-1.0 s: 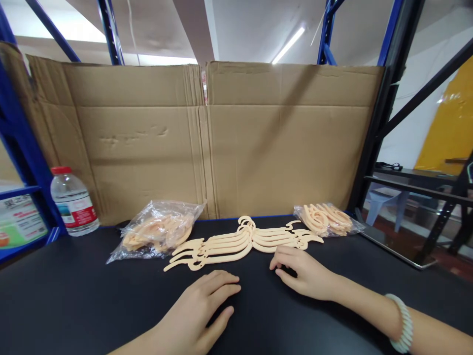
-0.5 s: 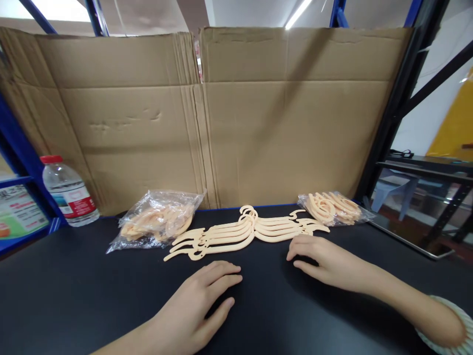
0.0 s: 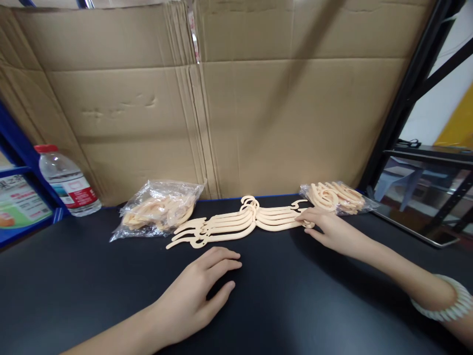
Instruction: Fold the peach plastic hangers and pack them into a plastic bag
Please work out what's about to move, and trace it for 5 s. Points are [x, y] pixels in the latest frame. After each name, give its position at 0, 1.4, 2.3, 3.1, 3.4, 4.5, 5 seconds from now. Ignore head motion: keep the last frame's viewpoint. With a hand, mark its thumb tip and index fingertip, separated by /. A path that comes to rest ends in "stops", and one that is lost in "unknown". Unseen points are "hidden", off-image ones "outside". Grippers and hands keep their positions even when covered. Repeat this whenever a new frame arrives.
peach folding plastic hanger: [256, 222] [258, 225] [262, 213] [252, 221] [253, 222] [267, 286] [252, 290]
left hand: [229, 282]/[245, 269] [227, 260]/[229, 253] [212, 242]/[202, 222] [217, 249]/[222, 232] [217, 247]/[221, 233] [230, 247]/[229, 238] [235, 256]/[229, 241]
right hand: [307, 228]/[295, 225] [300, 235]/[304, 237] [297, 234]/[297, 233] [298, 240]/[288, 237] [304, 224]/[300, 222] [295, 226]/[299, 222] [278, 288]/[254, 267]

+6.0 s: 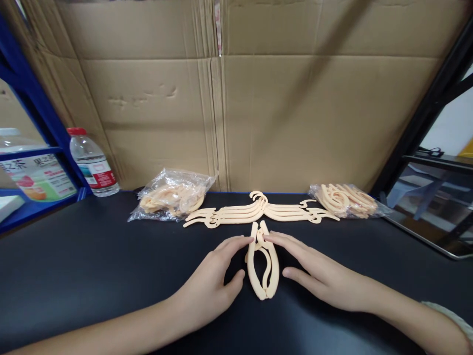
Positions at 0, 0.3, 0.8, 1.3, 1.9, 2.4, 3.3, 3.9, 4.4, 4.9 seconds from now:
peach folding plastic hanger: [264, 211] [264, 211] [264, 211] [264, 211] [264, 211] [264, 211] [280, 183] [263, 202] [263, 207] [264, 206]
left hand: [243, 273]/[258, 239] [243, 278]/[255, 245] [241, 278]/[249, 262] [240, 279]/[247, 264] [231, 265]/[237, 257] [231, 257]/[236, 250] [225, 232]/[223, 219] [229, 230]/[230, 224] [225, 225]/[226, 236] [224, 225]/[226, 237]
right hand: [288, 274]/[267, 238] [290, 270]/[269, 250] [291, 280]/[265, 260] [292, 282]/[266, 259] [293, 280]/[267, 258] [304, 229]/[292, 219] [311, 212]/[309, 209] [307, 224]/[299, 221] [316, 216]/[310, 213] [320, 212]/[312, 208]

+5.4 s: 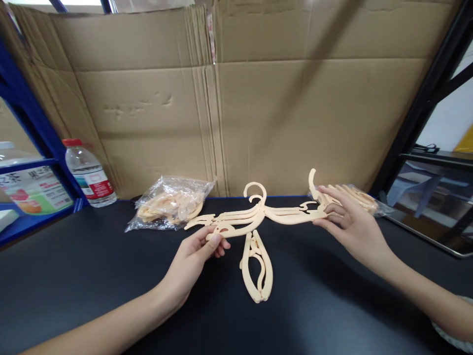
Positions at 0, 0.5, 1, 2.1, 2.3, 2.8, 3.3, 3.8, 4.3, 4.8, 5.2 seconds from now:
peach folding plastic hanger: [264, 212] [265, 214] [269, 217] [275, 289] [272, 287] [271, 289] [287, 264] [287, 261] [284, 260] stops
left hand: [224, 233]/[226, 243] [224, 232]/[227, 240] [228, 233]/[230, 223] [254, 265]/[242, 244] [259, 273]/[255, 272] [252, 269]/[258, 270] [251, 275]/[261, 257] [257, 332]/[277, 284] [256, 332]/[276, 280] [256, 329]/[270, 275] [245, 275]/[257, 256]
right hand: [316, 218]/[317, 189] [314, 224]/[303, 211] [324, 212]/[319, 195] [303, 298]/[270, 261] [305, 307]/[270, 262] [313, 325]/[268, 271] [304, 275]/[276, 247] [297, 285]/[279, 253] [296, 297]/[272, 251] [294, 292]/[272, 249] [302, 248]/[291, 245]

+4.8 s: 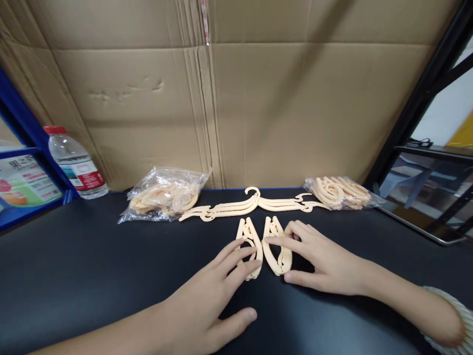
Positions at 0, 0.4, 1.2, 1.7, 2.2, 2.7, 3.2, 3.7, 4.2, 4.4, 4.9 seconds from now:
peach folding plastic hanger: [258, 203] [258, 203] [258, 203] [258, 203] [258, 203] [260, 202] [271, 182] [255, 201] stops
left hand: [248, 314]/[263, 263] [238, 264]/[250, 246] [227, 242]/[234, 242] [227, 243]/[233, 244] [226, 243]/[234, 244] [225, 243]/[232, 242] [219, 226]/[211, 209] [223, 230]/[222, 206] [219, 228]/[223, 213] stops
right hand: [286, 279]/[266, 239] [295, 237]/[285, 235] [305, 227]/[300, 232] [300, 221]/[302, 227] [304, 214]/[292, 207] [301, 213]/[301, 217] [308, 205]/[303, 202] [304, 218]/[295, 215] [313, 209]/[306, 206] [315, 208]/[304, 204] [306, 212]/[302, 198]

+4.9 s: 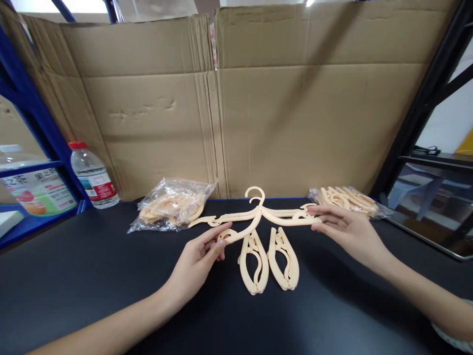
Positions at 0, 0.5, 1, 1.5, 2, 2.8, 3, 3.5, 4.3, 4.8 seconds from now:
peach folding plastic hanger: [253, 263] [253, 263] [253, 263] [253, 263] [253, 263] [246, 256] [243, 255] stops
peach folding plastic hanger: [283, 259] [283, 259] [283, 259] [283, 259] [283, 259] [276, 258] [271, 253] stops
peach folding plastic hanger: [260, 211] [273, 241] [272, 291] [271, 278] [277, 264] [306, 259] [300, 255] [296, 250] stops
left hand: [228, 238]/[231, 222] [229, 234]/[226, 220] [250, 254]/[246, 254] [258, 278]/[260, 266] [257, 294]/[265, 251] outside/[287, 286] [275, 354]/[282, 279] [271, 339]/[281, 273] [234, 246]/[240, 241] [233, 248]/[239, 242]
right hand: [312, 224]/[308, 210] [320, 214]/[310, 207] [299, 276]/[287, 277] [301, 297]/[272, 265] [307, 288]/[276, 259] [310, 290]/[293, 246] [301, 285]/[288, 242] [296, 272]/[284, 236] [319, 223]/[305, 211] [310, 227]/[300, 214]

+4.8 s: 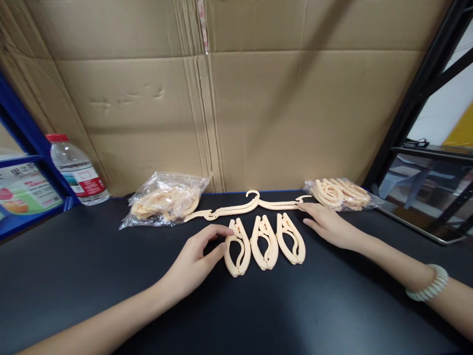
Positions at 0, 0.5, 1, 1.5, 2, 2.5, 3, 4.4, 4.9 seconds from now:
peach folding plastic hanger: [258, 202] [263, 204] [271, 179] [257, 200] [252, 201] [256, 206] [259, 207] [262, 275] [270, 274]
left hand: [228, 241]/[235, 235] [227, 241]/[234, 236] [219, 230]/[216, 215] [222, 230]/[206, 203] [222, 232]/[221, 212] [222, 231]/[224, 218] [225, 232]/[226, 218] [250, 257]/[243, 260] [252, 270]/[261, 258]
right hand: [305, 219]/[295, 206] [302, 215]/[300, 217] [307, 205]/[304, 203] [308, 212]/[303, 210] [306, 221]/[295, 215] [318, 211]/[303, 209] [308, 214]/[301, 201] [297, 290]/[267, 260] [299, 278]/[275, 265]

